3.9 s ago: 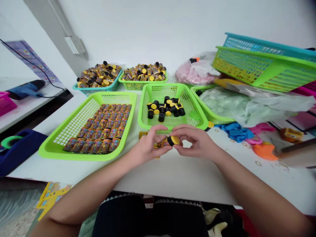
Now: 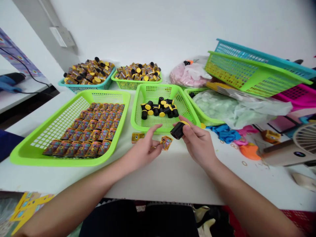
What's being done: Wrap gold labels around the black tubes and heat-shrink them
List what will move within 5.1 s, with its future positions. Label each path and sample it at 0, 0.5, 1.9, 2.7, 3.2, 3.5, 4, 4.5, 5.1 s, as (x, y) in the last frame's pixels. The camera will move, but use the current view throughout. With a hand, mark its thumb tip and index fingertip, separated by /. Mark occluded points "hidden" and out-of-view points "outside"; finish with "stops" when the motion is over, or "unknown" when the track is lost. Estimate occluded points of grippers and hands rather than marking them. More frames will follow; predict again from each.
black tube with yellow cap: (179, 130) (174, 133) (161, 148) (134, 141) (110, 94) hidden hidden hidden hidden
gold label sleeve: (166, 142) (167, 141) (161, 150) (133, 145) hidden hidden hidden hidden hidden
black tube with yellow cap: hidden hidden hidden hidden hidden (168, 117) (176, 114) (177, 127) (186, 134)
gold label sleeve: hidden hidden hidden hidden (147, 150) (147, 150) (148, 149) (146, 149) (165, 144)
left hand: (164, 147)/(162, 127) (161, 145)/(161, 124) (173, 156)/(158, 125) (144, 143)/(137, 133) (117, 98)/(113, 95) (124, 106)/(122, 105) (146, 163)/(152, 158) (141, 166)/(155, 154) (166, 148)/(165, 130)
right hand: (182, 128)/(176, 122) (178, 127)/(170, 124) (160, 159)/(160, 142) (165, 124)/(166, 110) (159, 110)/(161, 101) (166, 126)/(162, 115) (171, 119)/(173, 117) (173, 132)/(181, 126) (191, 130)/(186, 121)

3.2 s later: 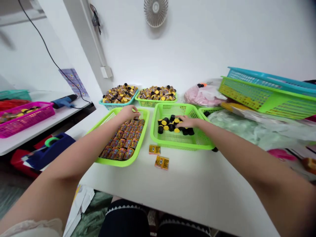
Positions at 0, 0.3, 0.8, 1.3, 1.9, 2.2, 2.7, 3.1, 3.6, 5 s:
black tube with yellow cap: hidden (183, 134) (190, 131) (191, 142) (199, 149) (187, 153) (185, 151) (180, 153) (175, 157) (163, 155)
gold label sleeve: (162, 163) (162, 163) (162, 163) (161, 163) (180, 159) (181, 162) (177, 156) (172, 160) (171, 160) (161, 158)
left hand: (140, 115)/(137, 113) (144, 121)/(142, 121) (162, 173)/(168, 170) (157, 176)/(170, 167) (181, 161)/(180, 144) (176, 161)/(175, 142) (176, 157)/(169, 136) (180, 163)/(167, 135) (181, 164)/(167, 134) (170, 160)/(167, 151)
right hand: (174, 127)/(176, 118) (181, 141)/(177, 131) (185, 135)/(187, 134) (187, 147)/(194, 142) (203, 146)/(199, 138) (191, 150)/(184, 147) (191, 148)/(188, 159) (184, 154)/(180, 148) (179, 161)/(176, 154) (181, 148)/(183, 137)

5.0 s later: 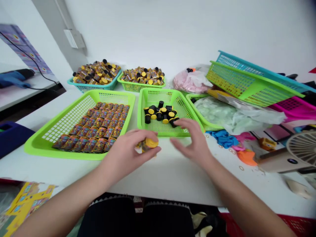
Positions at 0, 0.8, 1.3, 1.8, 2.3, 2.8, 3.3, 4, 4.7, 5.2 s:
black tube with yellow cap: (150, 143) (120, 106) hidden hidden hidden hidden hidden hidden hidden hidden
black tube with yellow cap: hidden (181, 113) (183, 120) (182, 121) (185, 129) (179, 135) (173, 138) (160, 137) (156, 143) (157, 145)
gold label sleeve: hidden (148, 151) (150, 151) (157, 147) (167, 143) (165, 142) (166, 141) (158, 139) (155, 145) (154, 148)
left hand: (157, 148)/(154, 138) (124, 106)/(120, 105) (148, 161)/(158, 156) unknown
right hand: (170, 134)/(172, 122) (177, 117)/(178, 111) (180, 123)/(183, 119) (180, 125)/(183, 122) (187, 132)/(185, 122) (182, 134)/(177, 127) (172, 144)/(166, 130) (168, 145)/(171, 128) (157, 153)/(158, 142) (159, 152)/(155, 145)

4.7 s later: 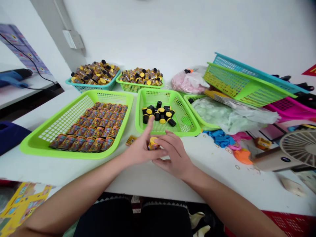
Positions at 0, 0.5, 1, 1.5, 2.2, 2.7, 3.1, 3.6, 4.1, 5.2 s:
black tube with yellow cap: hidden hidden (170, 113) (186, 117) (185, 120) (181, 124) (181, 130) (176, 132) (171, 133) (170, 135)
gold label sleeve: hidden hidden (146, 150) (146, 150) (146, 151) (164, 152) (164, 139) (164, 139) (160, 140) (160, 137)
left hand: (168, 155)/(154, 117) (162, 150)/(162, 133) (118, 97)/(115, 96) (118, 101)/(115, 99) (141, 162)/(157, 153) (164, 153)/(170, 154) (165, 144)/(167, 133) (161, 141)/(166, 130) (160, 139)/(165, 130) (161, 136)/(164, 146)
right hand: (155, 152)/(155, 142) (156, 152)/(152, 145) (171, 124)/(166, 116) (183, 119)/(186, 113) (182, 120)/(185, 117) (180, 125)/(186, 124) (186, 127)/(191, 130) (180, 128)/(187, 132) (171, 133)/(182, 136) (174, 134)/(183, 138)

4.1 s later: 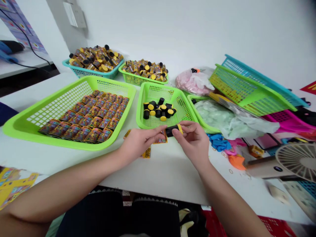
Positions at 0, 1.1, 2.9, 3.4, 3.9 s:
black tube with yellow cap: (173, 131) (173, 134) (158, 140) (158, 145) (155, 144)
gold label sleeve: (160, 137) (162, 135) (154, 141) hidden hidden
left hand: (161, 136)/(167, 128) (165, 133)/(165, 144) (170, 148)/(152, 110) (165, 156)/(166, 119) (164, 151)/(164, 118)
right hand: (174, 131)/(185, 135) (177, 133)/(186, 138) (156, 150)/(157, 137) (155, 154)/(157, 142) (153, 154)/(153, 144)

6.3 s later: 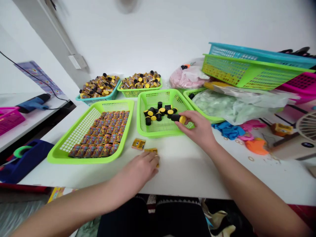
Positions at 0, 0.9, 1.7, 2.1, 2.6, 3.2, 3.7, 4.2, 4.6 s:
black tube with yellow cap: (178, 118) (175, 124) (172, 138) (163, 141) (161, 140) (159, 139) (101, 103) hidden hidden
gold label sleeve: (153, 154) (166, 141) (160, 140) (159, 142) (158, 142) (156, 141) (99, 104) hidden hidden
black tube with yellow cap: hidden hidden hidden hidden hidden hidden (168, 115) (168, 115) (183, 115)
left hand: (155, 166)/(160, 159) (169, 140)/(168, 128) (169, 145)/(150, 115) (168, 147)/(156, 118) unknown
right hand: (179, 122)/(178, 115) (176, 126)/(176, 119) (175, 143)/(172, 132) (165, 147)/(162, 136) (166, 145)/(164, 133) (160, 148)/(156, 139) (169, 119)/(165, 115) (169, 121)/(164, 114) (179, 120)/(180, 109)

